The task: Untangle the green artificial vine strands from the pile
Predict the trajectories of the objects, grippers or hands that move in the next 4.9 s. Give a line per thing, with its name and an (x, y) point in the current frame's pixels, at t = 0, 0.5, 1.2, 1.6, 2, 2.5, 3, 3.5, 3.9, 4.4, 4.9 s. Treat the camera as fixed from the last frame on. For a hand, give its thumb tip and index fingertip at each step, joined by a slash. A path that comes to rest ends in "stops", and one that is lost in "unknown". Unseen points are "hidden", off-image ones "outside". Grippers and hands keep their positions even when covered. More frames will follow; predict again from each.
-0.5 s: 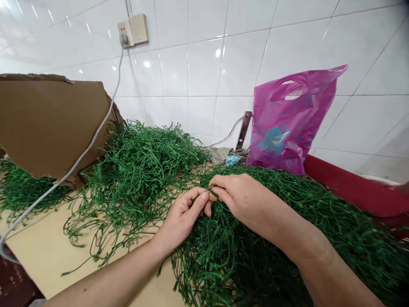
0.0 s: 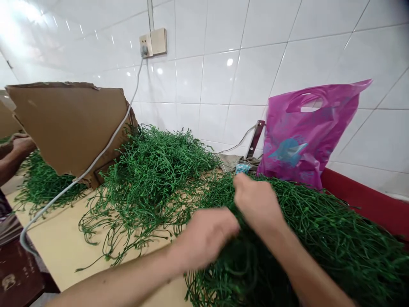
green artificial vine strand: hidden hidden hidden (215, 201) (224, 195) (223, 191) (219, 187) (210, 196) (217, 201) (209, 191) (213, 191)
left hand: (240, 226)/(232, 247) (234, 209)/(235, 222) (214, 200)/(214, 189) (208, 209)/(217, 193) (204, 199)/(211, 188) (212, 194)/(209, 195) (198, 185)/(197, 189) (207, 196)/(206, 199) (215, 203)/(215, 203) (208, 190)/(203, 202) (209, 190)/(206, 197)
right hand: (245, 185)/(240, 192) (259, 179)/(233, 151) (342, 168)/(337, 170) (228, 206)/(217, 200) (246, 188)/(241, 191) (259, 180)/(254, 185) (257, 182)/(252, 187) (226, 190)/(218, 185) (220, 194)/(216, 199) (218, 189)/(214, 195) (226, 183)/(221, 171)

